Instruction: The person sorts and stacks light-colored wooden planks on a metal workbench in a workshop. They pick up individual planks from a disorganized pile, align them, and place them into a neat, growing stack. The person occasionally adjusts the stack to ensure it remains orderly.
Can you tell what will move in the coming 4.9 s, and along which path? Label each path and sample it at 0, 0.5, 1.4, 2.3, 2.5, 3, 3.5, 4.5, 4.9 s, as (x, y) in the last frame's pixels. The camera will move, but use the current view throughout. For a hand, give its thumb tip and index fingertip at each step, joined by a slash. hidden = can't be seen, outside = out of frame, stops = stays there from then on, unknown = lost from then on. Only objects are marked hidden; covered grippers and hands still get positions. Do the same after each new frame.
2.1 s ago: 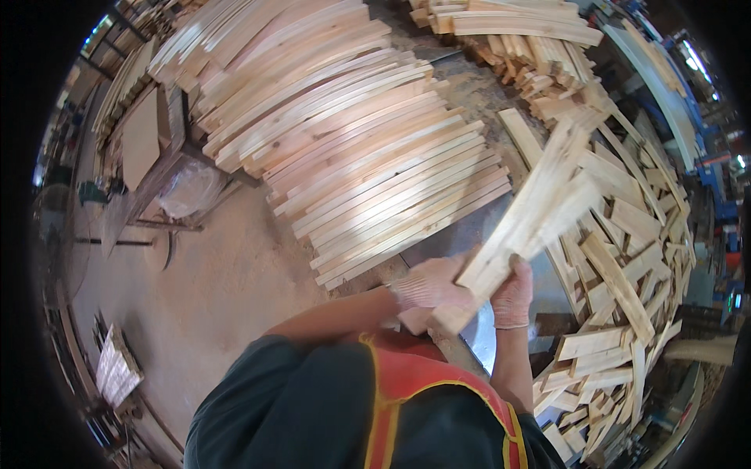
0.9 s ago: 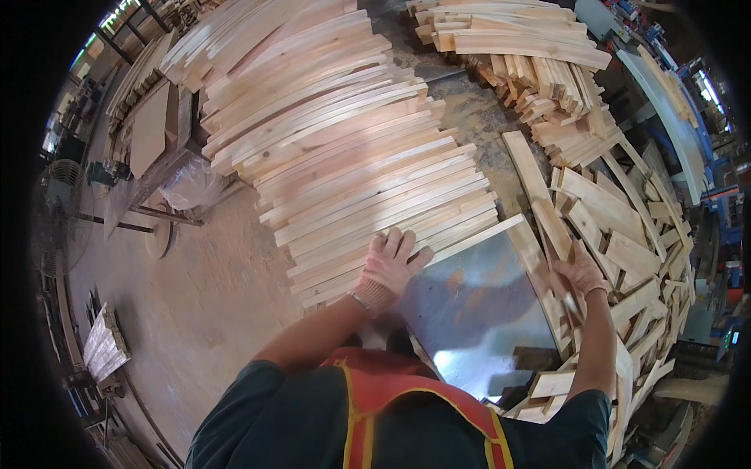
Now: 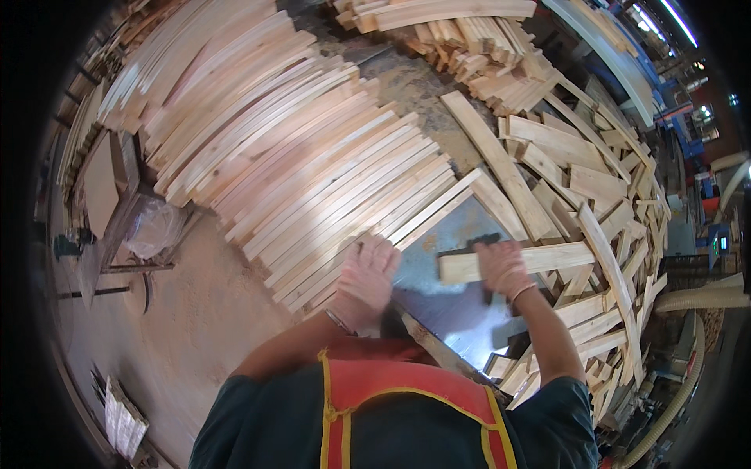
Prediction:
wooden plank: (516, 261) (462, 275) (437, 237) (454, 223) (454, 223) hidden hidden hidden hidden
wooden plank: (501, 164) (501, 164) (551, 229) (438, 226) (439, 227) hidden hidden hidden hidden
wooden plank: (505, 213) (505, 213) (505, 213) (512, 245) (539, 254) (461, 246) (463, 247) (463, 247) hidden
long wooden plank: hidden hidden hidden hidden hidden hidden (618, 301) (629, 304) (607, 263)
wooden plank: hidden hidden hidden hidden hidden hidden hidden (435, 249) (417, 247)
left hand: (391, 283)/(395, 250) (412, 308)/(412, 271) (388, 280)/(396, 243) (381, 281)/(389, 246) (385, 277)/(396, 244) (420, 304)/(416, 276) (382, 283)/(394, 252) (411, 297)/(415, 254) (406, 290)/(423, 266)
right hand: (483, 274)/(477, 244) (506, 196)/(518, 170) (512, 240)/(533, 221) (505, 260)/(521, 238) (532, 278)/(555, 251) (555, 266)/(579, 252) (625, 290)/(630, 285) (452, 269)/(461, 258) (568, 246)/(586, 223)

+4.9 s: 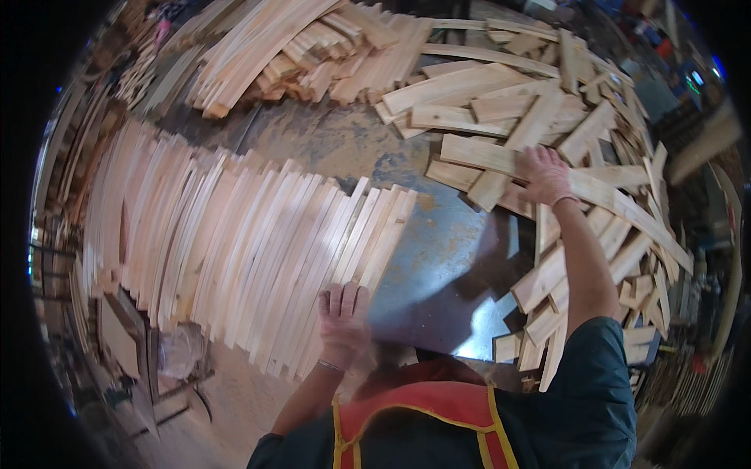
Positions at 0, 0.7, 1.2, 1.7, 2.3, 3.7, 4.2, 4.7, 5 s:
long wooden plank: (569, 182) (598, 221) (598, 221) hidden hidden hidden hidden hidden hidden
wooden plank: (516, 147) (402, 288) (383, 300) (383, 300) (383, 300) (383, 300) hidden hidden hidden
wooden plank: hidden hidden (478, 183) (450, 146) (436, 283) (473, 286) hidden hidden hidden
wooden plank: hidden hidden (300, 280) (284, 265) (259, 248) (197, 269) hidden hidden hidden
bundle of wooden planks: hidden hidden hidden hidden hidden hidden (389, 282) (410, 281) (439, 192)
left hand: (363, 318)/(363, 291) (358, 321)/(340, 295) (257, 345)/(265, 342) (249, 324)/(258, 304) (254, 328)/(231, 301) (236, 346)/(210, 334) (338, 382)/(346, 370) (403, 283)/(367, 263) (413, 231)/(353, 188)
right hand: (523, 185)/(529, 149) (409, 289)/(410, 279) (468, 206)/(479, 171) (495, 177)/(492, 138) (428, 310)/(439, 287) (465, 302)/(494, 272) (423, 286)/(447, 265) (428, 257)/(438, 248) (473, 205)/(487, 178)

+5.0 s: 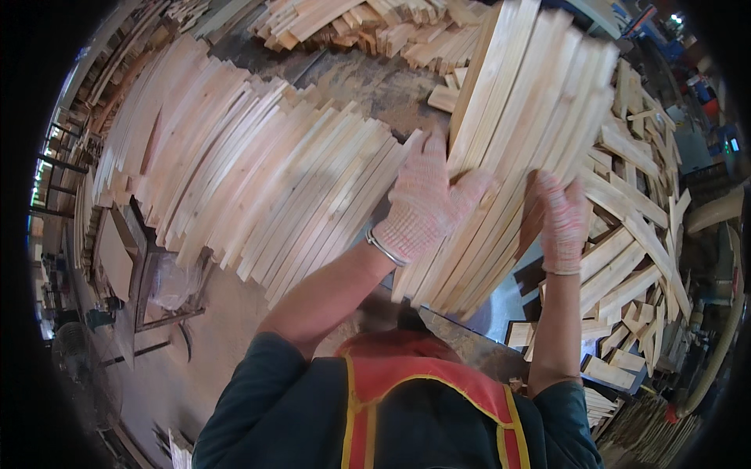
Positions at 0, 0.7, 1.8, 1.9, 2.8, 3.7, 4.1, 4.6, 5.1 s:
bundle of wooden planks: (510, 158) (417, 238) (415, 238) (414, 230) outside outside stops
wooden plank: hidden hidden hidden hidden hidden (480, 130) (497, 156) (423, 175) (328, 183)
wooden plank: hidden hidden hidden hidden hidden (529, 203) (529, 203) (529, 203) (478, 182)
left hand: (485, 185)/(431, 135) (352, 251)/(363, 221) (345, 289)/(340, 267) (357, 283)/(348, 251) (309, 35)/(307, 28) outside (439, 144)/(459, 122) (370, 223)/(374, 198) (335, 254)/(330, 212)
right hand: (539, 177)/(550, 161) (444, 274)/(460, 251) (465, 249)/(470, 248) (459, 250)/(468, 248) outside (513, 173)/(518, 150) (597, 243)/(625, 236) (570, 235)/(583, 226) (488, 236)/(502, 213)

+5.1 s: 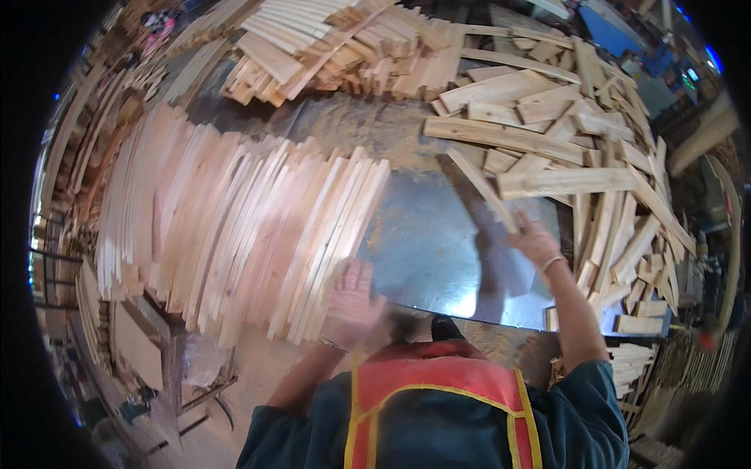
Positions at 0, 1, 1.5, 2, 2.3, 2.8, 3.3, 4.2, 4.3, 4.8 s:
wooden plank: (490, 199) (370, 240) (370, 240) hidden hidden hidden hidden hidden hidden hidden
wooden plank: (566, 182) (462, 230) (461, 240) (378, 221) (365, 228) hidden hidden hidden hidden hidden
wooden plank: hidden (618, 177) (599, 211) (398, 243) (389, 248) (389, 248) (389, 248) hidden hidden hidden
wooden plank: hidden hidden hidden (586, 199) (586, 199) (610, 271) (547, 260) (412, 247) (407, 249) (373, 248)
long wooden plank: hidden hidden hidden (693, 229) (693, 229) (693, 229) (693, 229) (693, 229) (520, 156) (581, 159)
left hand: (378, 299)/(363, 262) (441, 272)/(434, 227) (446, 284)/(441, 257) (382, 279)/(371, 258) (364, 290)/(350, 256) (516, 308)/(512, 287) (515, 294)/(513, 290) (432, 303)/(426, 279) (429, 298)/(426, 271) (367, 280)/(346, 250)
right hand: (507, 243)/(513, 218) (572, 201)/(578, 186) (588, 218)/(607, 197) (390, 279)/(393, 265) (509, 232)/(519, 215) (573, 321)/(565, 308) (588, 276)/(588, 260) (530, 180)/(536, 158) (513, 186)/(520, 168) (505, 182)/(506, 177)

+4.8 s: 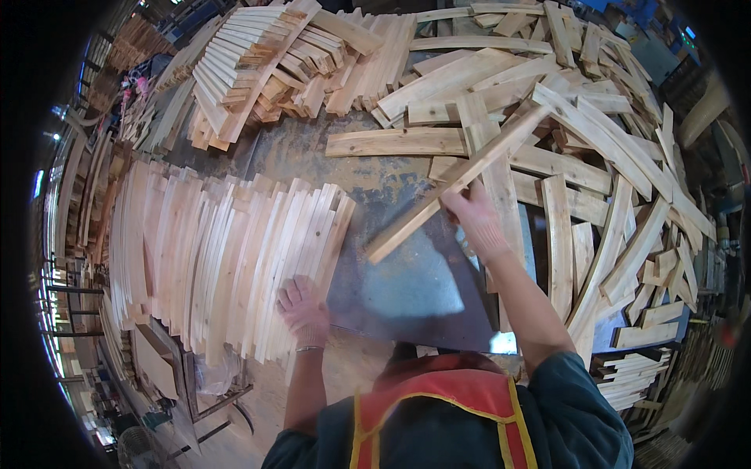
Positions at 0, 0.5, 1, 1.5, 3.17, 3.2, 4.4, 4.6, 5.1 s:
long wooden plank: (460, 182) (445, 195) (276, 272) (394, 233) hidden hidden hidden hidden hidden
wooden plank: (499, 193) (501, 222) (416, 250) (329, 278) hidden hidden hidden hidden hidden
wooden plank: hidden hidden hidden hidden (415, 262) (416, 264) (352, 258) (352, 258) hidden
wooden plank: hidden hidden hidden hidden (520, 237) (520, 237) (437, 270) (369, 261) (350, 260)
pair of wooden planks: (401, 142) (401, 142) (401, 142) (401, 142) (401, 142) (401, 142) (401, 142) (401, 142) (382, 150)
left hand: (324, 302)/(301, 276) (428, 277)/(407, 241) (302, 336)/(343, 314) (398, 330)/(371, 283) (341, 310)/(326, 285) (342, 308)/(330, 283) (330, 326)/(306, 297) (362, 322)/(345, 289) (338, 316)/(338, 290)
right hand: (447, 194)/(456, 185) (486, 245)/(520, 212) (350, 291)/(355, 265) (426, 249)/(424, 236) (431, 309)/(432, 266) (433, 308)/(432, 264) (427, 280)/(435, 274) (368, 301)/(372, 290) (442, 180)/(438, 136)

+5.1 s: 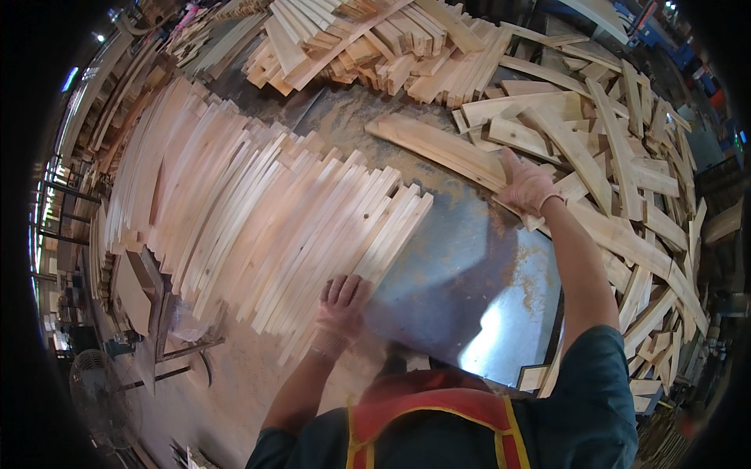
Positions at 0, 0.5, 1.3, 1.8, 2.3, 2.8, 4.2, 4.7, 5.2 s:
pair of wooden planks: (452, 152) (434, 279) (389, 283) (389, 283) hidden hidden hidden hidden hidden
wooden plank: hidden (579, 279) (541, 282) (440, 294) (406, 288) (406, 288) hidden hidden hidden
wooden plank: hidden hidden (547, 310) (545, 321) (413, 278) (411, 292) hidden hidden hidden
wooden plank: hidden hidden (589, 358) (589, 358) (589, 358) (584, 325) (416, 293) stops
wooden plank: hidden hidden (608, 312) (608, 312) (608, 312) (608, 312) (608, 312) (617, 251) (521, 326)
long wooden plank: (610, 234) (610, 234) (610, 234) (610, 234) (610, 234) (610, 234) (610, 234) (610, 234) (677, 279)
left hand: (357, 305)/(367, 280) (382, 309)/(376, 274) (471, 337)/(475, 296) (376, 352)/(379, 324) (375, 343)/(374, 311) (456, 368)/(467, 331) (355, 362)/(331, 340) (431, 361)/(430, 330) (485, 354)/(491, 314)
right hand: (501, 202)/(507, 158) (395, 348)/(417, 316) (535, 348)/(558, 325) (542, 348)/(543, 326) (400, 323)/(413, 301) (572, 326)/(584, 303) (445, 302)/(455, 282) (571, 250)/(578, 223) (638, 274)/(647, 239)

